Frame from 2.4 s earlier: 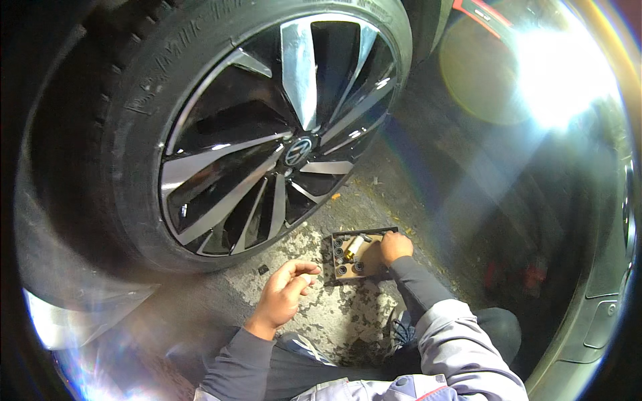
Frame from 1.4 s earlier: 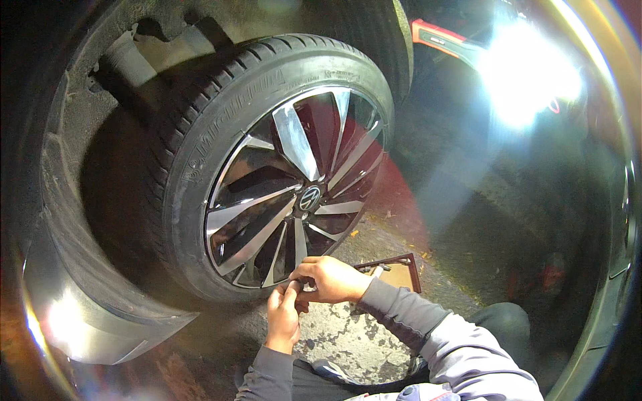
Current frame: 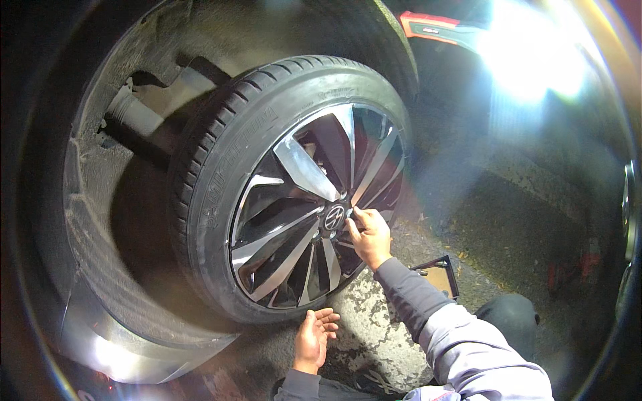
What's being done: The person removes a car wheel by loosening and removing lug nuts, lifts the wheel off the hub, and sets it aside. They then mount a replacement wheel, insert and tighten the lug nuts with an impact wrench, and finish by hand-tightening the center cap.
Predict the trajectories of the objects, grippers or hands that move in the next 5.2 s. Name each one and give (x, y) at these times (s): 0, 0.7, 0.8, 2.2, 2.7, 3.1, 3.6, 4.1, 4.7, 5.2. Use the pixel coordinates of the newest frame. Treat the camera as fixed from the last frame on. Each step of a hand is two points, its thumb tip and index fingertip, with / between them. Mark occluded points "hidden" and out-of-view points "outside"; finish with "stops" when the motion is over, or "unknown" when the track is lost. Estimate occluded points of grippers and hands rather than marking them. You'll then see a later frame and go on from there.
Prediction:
shallow cardboard box of lug bolts: (433, 281) (433, 281) (433, 281) (420, 289) (407, 283) (407, 289) (403, 306) (403, 300) (389, 301) (389, 313)
red and black LED work light: (487, 42) (487, 42) (487, 42) (487, 42) (487, 42) (487, 42) (476, 42) (506, 212) (595, 277) (590, 263)
left hand: (307, 311)/(330, 312) (312, 309)/(335, 309) (312, 309)/(336, 309) (393, 310)/(384, 313) (399, 302)/(399, 302) (395, 307)/(397, 304) (379, 314)/(386, 307) (369, 303)/(381, 301) (359, 295)/(364, 297) (372, 286)/(378, 289)
right hand: (350, 220)/(356, 209) (350, 219)/(356, 210) (351, 217)/(358, 214) (448, 291)/(456, 287) (438, 293)/(443, 290) (438, 237)/(455, 227) (458, 57)/(463, 43) (505, 190)/(511, 197) (588, 266)/(599, 266) (583, 251)/(595, 264)

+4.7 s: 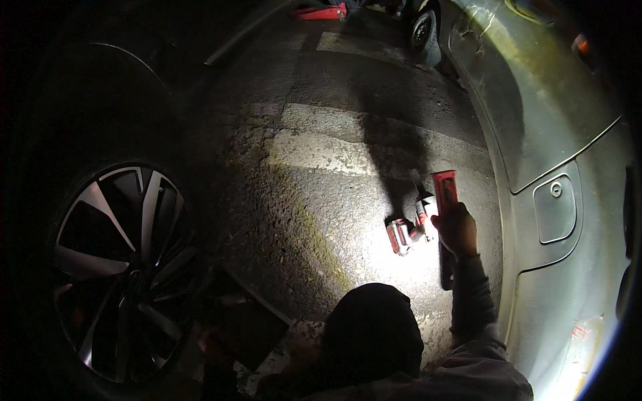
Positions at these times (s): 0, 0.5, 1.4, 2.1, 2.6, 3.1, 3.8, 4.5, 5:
shallow cardboard box of lug bolts: (244, 319) (246, 330) outside outside outside outside outside outside outside
red and black LED work light: (448, 226) (437, 213) (508, 233) hidden hidden hidden outside outside outside
red and black impact wrench: (412, 228) (406, 228) (494, 230) hidden hidden hidden outside outside outside
left hand: (212, 327)/(219, 325) (216, 315)/(225, 315) outside outside outside outside outside outside outside
right hand: (433, 220)/(449, 214) (421, 207)/(445, 212) (501, 211)/(508, 240) (450, 7)/(464, 24) outside outside outside/(422, 1) outside outside

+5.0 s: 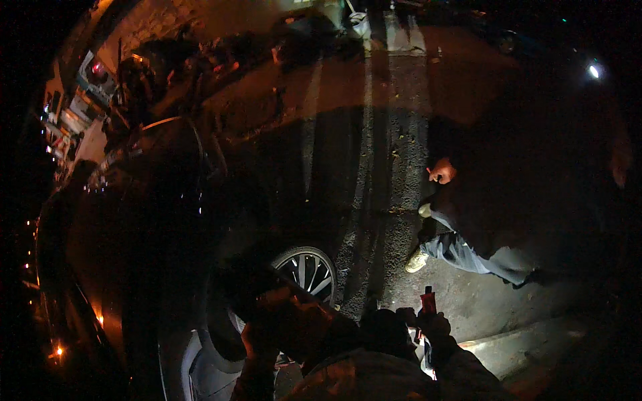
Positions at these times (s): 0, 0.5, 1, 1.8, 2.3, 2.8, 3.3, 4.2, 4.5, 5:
shallow cardboard box of lug bolts: (286, 313) (303, 273) (328, 240) (337, 224) stops
red and black LED work light: (429, 329) (434, 277) (389, 202) (366, 187) (362, 189) (380, 205) (384, 222) (406, 251) (410, 252) (332, 227)
red and black impact wrench: (412, 321) (411, 260) (370, 205) (349, 189) (347, 190) (364, 206) (368, 223) (385, 242) (389, 246) hidden
left hand: (246, 321)/(265, 309) (288, 289)/(290, 279) (324, 259)/(323, 253) (331, 232)/(328, 230) (346, 239)/(347, 241) (361, 288)/(356, 285) (359, 297)/(356, 297) (358, 300)/(354, 299) (361, 303)/(357, 304) (363, 293)/(360, 297)
right hand: (416, 320)/(435, 320) (419, 260)/(435, 255) (377, 204)/(389, 197) (359, 190)/(365, 182) (357, 190)/(359, 182) (374, 208)/(382, 200) (378, 224)/(386, 217) (401, 254)/(406, 246) (407, 256)/(411, 247) (327, 232)/(328, 226)

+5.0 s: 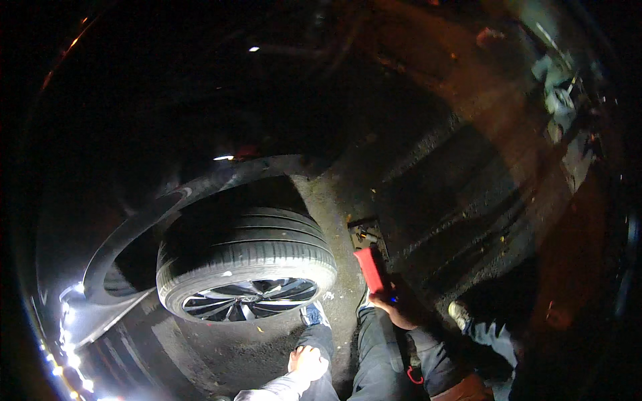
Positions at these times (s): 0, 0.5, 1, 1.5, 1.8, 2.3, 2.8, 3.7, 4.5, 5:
red and black LED work light: (382, 298) (291, 270) (252, 268) (252, 268) (252, 266) (249, 267) (252, 273) stops
left hand: (322, 359)/(316, 357) (324, 365)/(320, 363) (325, 367)/(321, 364) (323, 367)/(319, 364) (320, 367)/(317, 364) (320, 368)/(316, 365) (314, 368)/(312, 367) outside/(288, 400) (209, 347)/(215, 343) (212, 309)/(215, 301)
right hand: (371, 302)/(379, 290) (286, 259)/(280, 256) (254, 241)/(261, 235) (258, 239)/(267, 227) (252, 251)/(265, 233) (253, 242)/(263, 244) (412, 255)/(411, 256) (397, 341)/(406, 337) (301, 366)/(314, 358) (332, 346)/(342, 341)

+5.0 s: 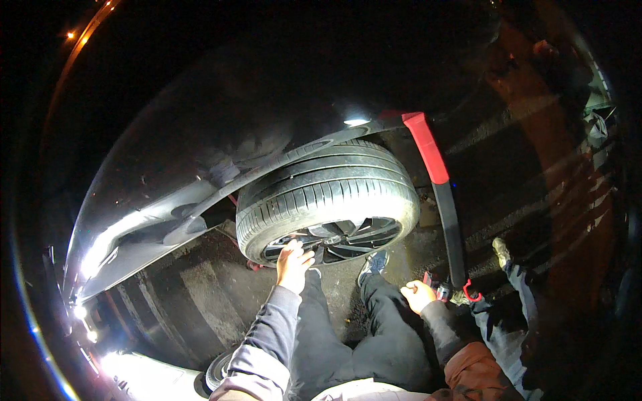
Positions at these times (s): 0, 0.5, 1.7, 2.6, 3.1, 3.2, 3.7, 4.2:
VW alloy wheel with white-marked tire: (328, 211) (329, 207) (328, 191) (316, 181) (318, 178) (319, 178) (317, 177) (322, 180)
left hand: (297, 248)/(298, 241) (289, 240)/(296, 240) (311, 248)/(303, 247) (308, 254)/(297, 262) (305, 254)/(297, 261) (306, 254)/(297, 261) (311, 252)/(306, 258) (318, 249)/(315, 254)
right hand: (402, 291)/(408, 288) (376, 265)/(375, 265) (389, 240)/(377, 229) (389, 217)/(378, 204) (390, 217)/(379, 203) (390, 218)/(379, 204) (383, 212)/(372, 203) (395, 217)/(390, 216)

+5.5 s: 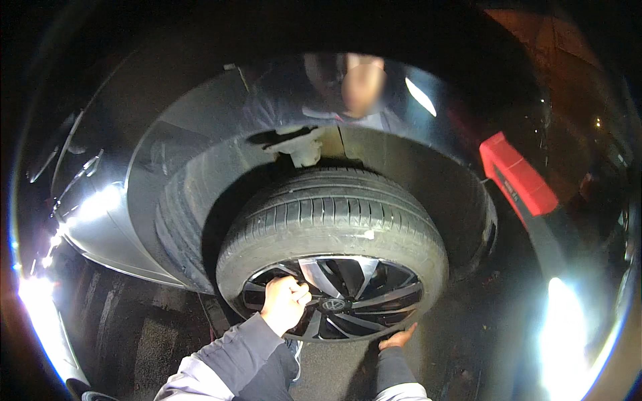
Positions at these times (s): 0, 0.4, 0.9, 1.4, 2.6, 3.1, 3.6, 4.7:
VW alloy wheel with white-marked tire: (332, 263) (335, 261) (336, 259) (335, 254) (333, 256) (331, 253) (335, 258) (306, 280)
left hand: (295, 287)/(282, 293) (299, 295)/(286, 301) (292, 298)/(276, 298) (288, 301)/(277, 296) (203, 254)/(208, 238) (208, 259)/(209, 241) (235, 280)/(210, 243) (205, 264)/(193, 240)
right hand: (418, 323)/(404, 318) (412, 326)/(396, 320) (414, 328)/(400, 319) (412, 327)/(399, 316) (425, 319)/(413, 306) (427, 320)/(415, 307) (425, 315)/(400, 322) (398, 315)/(391, 312)

